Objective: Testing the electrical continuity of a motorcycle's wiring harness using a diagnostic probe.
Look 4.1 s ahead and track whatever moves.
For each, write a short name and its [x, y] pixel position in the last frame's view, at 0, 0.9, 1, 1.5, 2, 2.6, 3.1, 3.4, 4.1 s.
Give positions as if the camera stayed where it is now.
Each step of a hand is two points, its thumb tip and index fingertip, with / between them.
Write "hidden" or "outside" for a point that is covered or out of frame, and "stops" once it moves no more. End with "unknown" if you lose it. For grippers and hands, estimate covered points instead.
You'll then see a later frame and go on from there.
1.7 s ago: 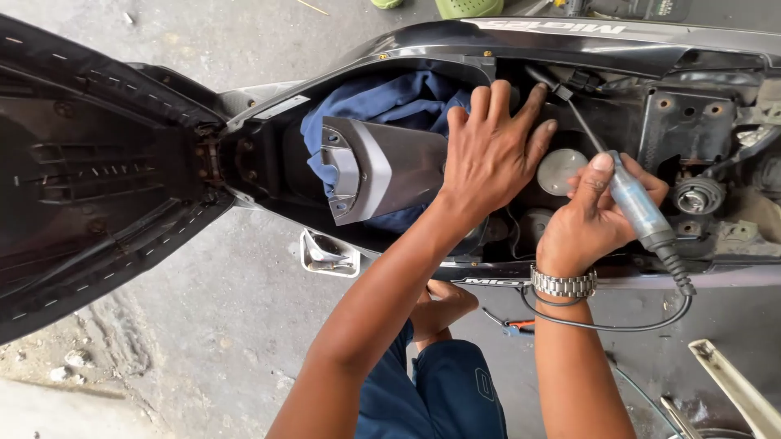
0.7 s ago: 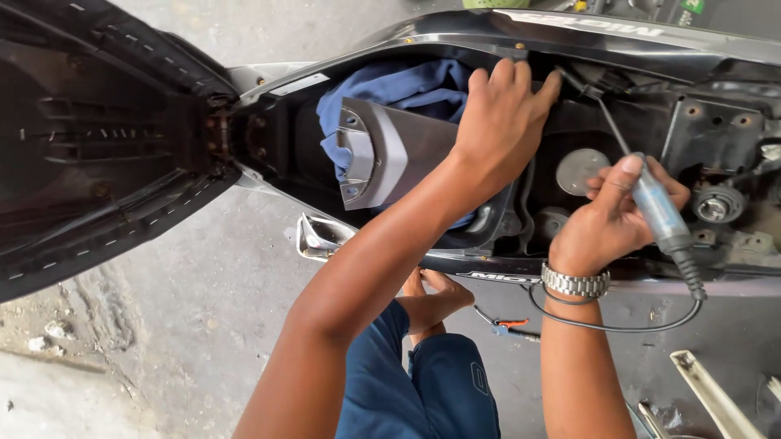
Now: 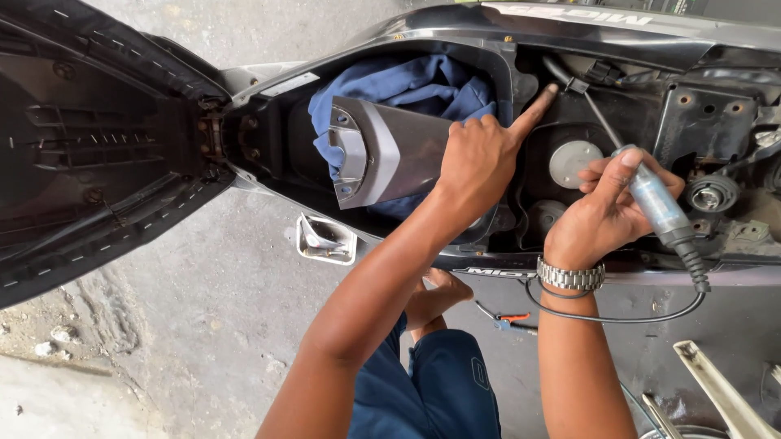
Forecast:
blue-gray circuit tester probe: [648, 191] [648, 192] [641, 192] hidden hidden [641, 193] [633, 191] stops
black wiring connector: [577, 87] [577, 87] [577, 87] hidden hidden [566, 85] stops
left hand: [497, 137]/[550, 91] [507, 128]/[559, 77] [508, 128]/[548, 73] [547, 112]/[560, 79] [571, 134]/[572, 136] [542, 91]/[558, 70] [554, 84]/[572, 58] stops
right hand: [636, 155]/[629, 164] [636, 155]/[630, 164] [625, 153]/[622, 166] [615, 170]/[597, 174] [609, 181]/[598, 194] [626, 159]/[618, 169] [608, 157]/[619, 160] [602, 157]/[619, 159] [600, 157]/[618, 158]

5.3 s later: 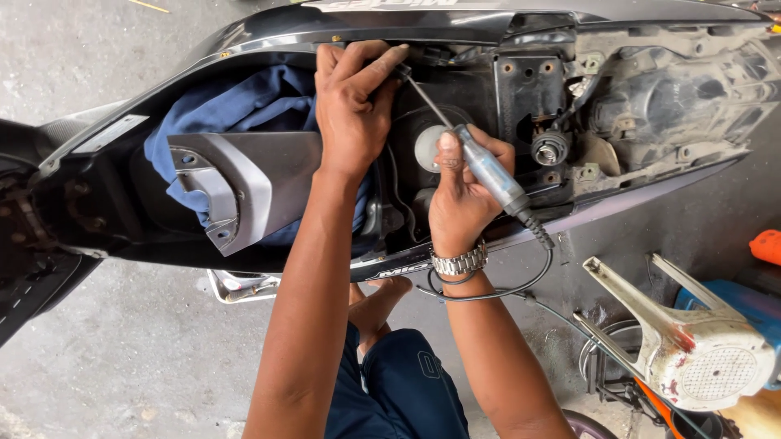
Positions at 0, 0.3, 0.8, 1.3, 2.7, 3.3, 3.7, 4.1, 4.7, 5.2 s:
left hand: [393, 72]/[407, 46] [393, 72]/[406, 47] [393, 73]/[406, 48] [396, 73]/[408, 48] [395, 77]/[395, 50] [396, 82]/[367, 41] [392, 79]/[392, 55] stops

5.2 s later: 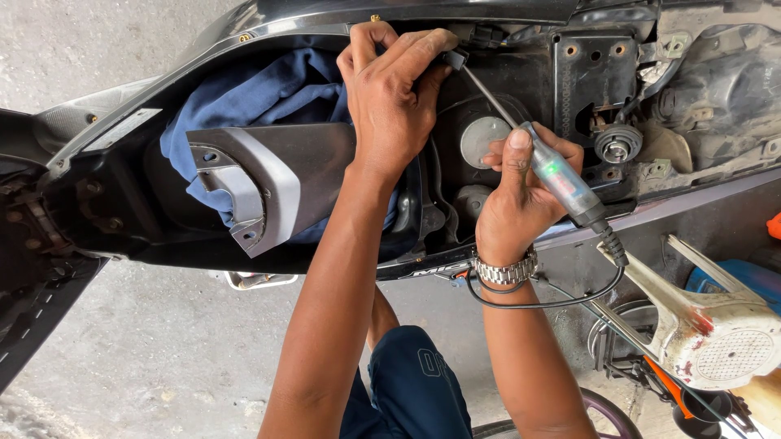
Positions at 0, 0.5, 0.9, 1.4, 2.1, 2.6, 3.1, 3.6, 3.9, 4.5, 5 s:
blue-gray circuit tester probe: [549, 165] [549, 166] [549, 165] [549, 164] [552, 162] [556, 160] [548, 152] [537, 146] [539, 161] [431, 65] [429, 54]
black wiring connector: [455, 59] [455, 58] [455, 57] [454, 57] [451, 46] [445, 43] [434, 41] [435, 38] [440, 40] [430, 36] [413, 31]
left hand: [445, 63]/[452, 40] [445, 62]/[451, 42] [445, 61]/[453, 39] [443, 60]/[451, 37] [436, 72]/[431, 22] [423, 74]/[414, 39] [408, 37]/[414, 47] [408, 39]/[415, 50] [411, 46]/[419, 51] [419, 45]/[422, 46] [414, 44]/[412, 59]
right hand: [524, 136]/[535, 135] [523, 134]/[533, 134] [524, 134]/[534, 131] [521, 134]/[531, 134] [530, 129]/[536, 134] [545, 128]/[525, 157] [533, 127]/[536, 134] [521, 121]/[527, 136] [528, 133]/[544, 133] [393, 40]/[441, 33] [396, 20]/[438, 19]

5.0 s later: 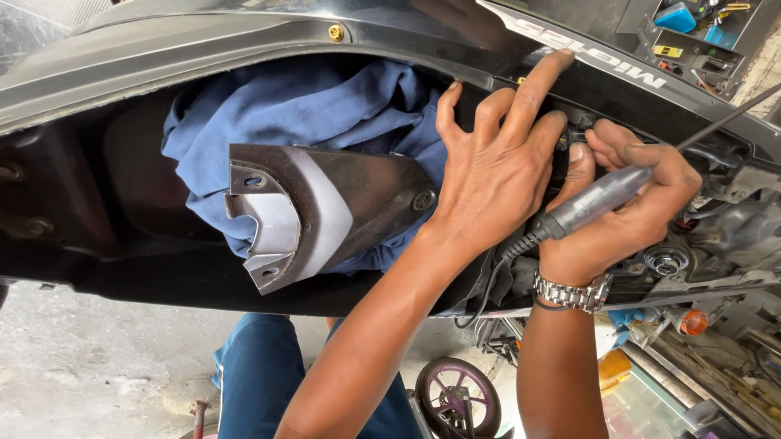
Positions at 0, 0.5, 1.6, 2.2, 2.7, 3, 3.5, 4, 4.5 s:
blue-gray circuit tester probe: [615, 188] [608, 184] [668, 291] [634, 299] [626, 285] [620, 283] [614, 275] [617, 280] [624, 274]
black wiring connector: [576, 135] [571, 132] [573, 141] [571, 145] [573, 143] [573, 144] [575, 145] [575, 149] [578, 152]
left hand: [553, 135]/[541, 145] [558, 134]/[543, 137] [559, 135]/[553, 144] [554, 152]/[552, 132] [555, 148]/[557, 133] [559, 149]/[564, 129] [556, 150]/[569, 136] [556, 150]/[569, 139] [567, 151]/[567, 139]
right hand: [592, 139]/[632, 155] [595, 132]/[622, 147] [638, 261]/[676, 256] [629, 283]/[637, 263] [622, 272]/[623, 254] [608, 266]/[618, 252] [597, 260]/[611, 246] [600, 259]/[607, 243] [611, 254]/[615, 239]

